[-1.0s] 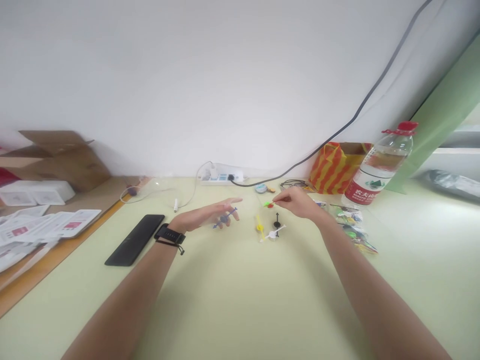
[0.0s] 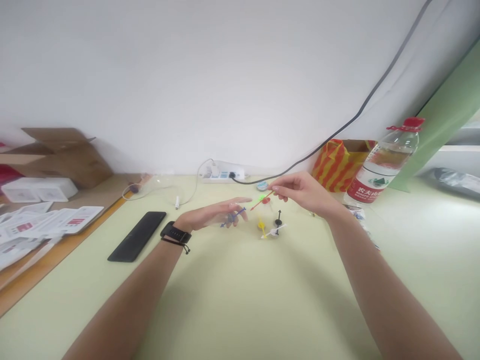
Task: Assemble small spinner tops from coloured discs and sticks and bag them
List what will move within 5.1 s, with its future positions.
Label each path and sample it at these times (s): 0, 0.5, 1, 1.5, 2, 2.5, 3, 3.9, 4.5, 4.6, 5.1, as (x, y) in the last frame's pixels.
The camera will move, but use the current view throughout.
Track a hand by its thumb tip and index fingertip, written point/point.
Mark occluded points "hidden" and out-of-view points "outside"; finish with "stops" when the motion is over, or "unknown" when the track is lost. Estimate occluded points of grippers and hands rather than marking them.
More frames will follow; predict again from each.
small clear plastic bag: (234, 214) (236, 211) (237, 200) (237, 215) (245, 215) (245, 215) (246, 209) (256, 212) stops
green and red spinner tops: (263, 199) (236, 211) (238, 195) (236, 217) (244, 215) (243, 210) (245, 205) (259, 211) stops
yellow spinner top: (261, 226) (261, 226) (263, 223) (277, 184) (250, 213) (247, 215) (250, 211) hidden hidden hidden hidden
white spinner top: (274, 231) (274, 231) (274, 231) (274, 231) (274, 231) (274, 231) (272, 229) (283, 180) (267, 186) (266, 187) (253, 213)
left hand: (239, 205)/(254, 201) (230, 196)/(250, 194) (221, 178)/(245, 182) (233, 191)/(253, 203) (245, 199)/(260, 203) (247, 213)/(256, 207) (254, 216)/(249, 203) (258, 223)/(256, 212) stops
right hand: (271, 190)/(268, 193) (268, 185)/(265, 191) (266, 228)/(258, 230) (283, 179)/(284, 181) (266, 188)/(255, 188) (275, 183)/(262, 177) (280, 233)/(277, 231) (289, 175)/(289, 175) (274, 177)/(269, 176) (278, 175)/(273, 174) (258, 194)/(255, 197)

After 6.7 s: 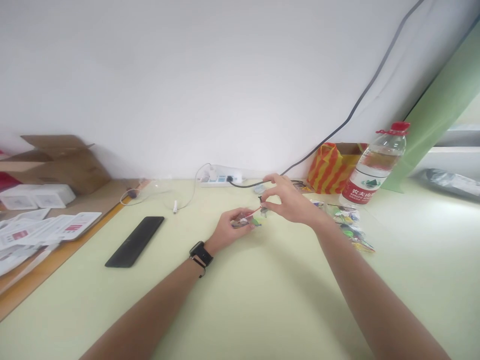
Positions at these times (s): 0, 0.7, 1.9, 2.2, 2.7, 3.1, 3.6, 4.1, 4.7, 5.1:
small clear plastic bag: (250, 220) (252, 225) (253, 211) (255, 208) (236, 210) (250, 211) (249, 208) stops
green and red spinner tops: (255, 222) hidden (258, 216) (259, 212) (256, 216) (253, 218) (254, 214) (254, 216) (253, 212) (254, 208)
black spinner top: (263, 208) (247, 224) (252, 212) (253, 208) (237, 210) (248, 213) (247, 210) (250, 210) (249, 207) (250, 202)
left hand: (255, 226)/(255, 212) (262, 234)/(258, 227) (240, 208)/(240, 213) (247, 202)/(245, 204) (241, 197)/(234, 202) (241, 202)/(237, 203) (233, 195)/(238, 197) (239, 196)/(237, 197) (238, 197)/(238, 190) (234, 193)/(237, 192)
right hand: (266, 203)/(264, 207) (254, 219)/(252, 222) (265, 194)/(261, 180) (256, 196)/(255, 177) (255, 215)/(250, 202) (259, 198)/(255, 198) (266, 192)/(259, 195) (261, 191)/(259, 190) (260, 194)/(258, 185) (266, 190)/(262, 187)

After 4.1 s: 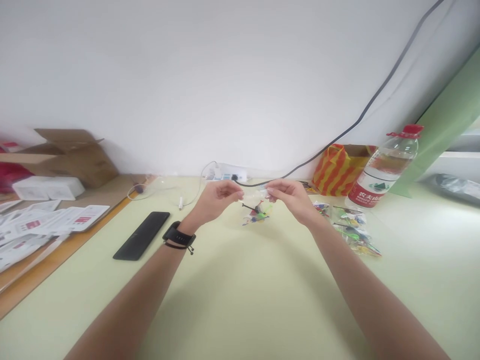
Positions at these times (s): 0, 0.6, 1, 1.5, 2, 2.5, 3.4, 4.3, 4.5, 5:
small clear plastic bag: (255, 208) (254, 206) (255, 204) (255, 204) (254, 216) (257, 220) (290, 208) stops
black spinner top: (257, 209) (255, 205) (256, 201) (256, 202) (256, 214) (258, 219) hidden hidden hidden hidden
left hand: (245, 194)/(243, 196) (245, 196)/(244, 188) (241, 191)/(243, 191) (248, 195)/(249, 193) (249, 201)/(246, 206) (249, 205)/(243, 211) (215, 205)/(212, 213) (157, 229)/(143, 215) (159, 229)/(141, 216) (155, 235)/(140, 226)
right hand: (268, 190)/(265, 189) (267, 193)/(264, 184) (273, 190)/(269, 187) (268, 193)/(264, 184) (260, 200)/(274, 210) (262, 206)/(278, 213) (263, 234)/(258, 226) (279, 245)/(274, 241) stops

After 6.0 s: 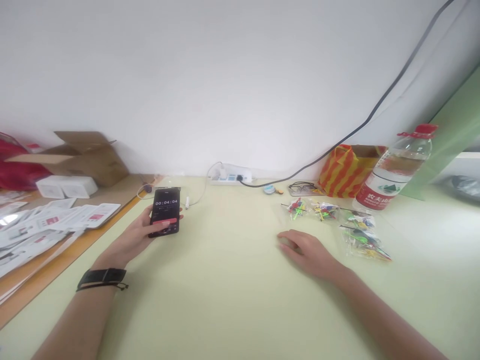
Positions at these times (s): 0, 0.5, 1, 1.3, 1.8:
left hand: (171, 222)/(170, 204) (159, 209)/(168, 197) (157, 211)/(167, 199) stops

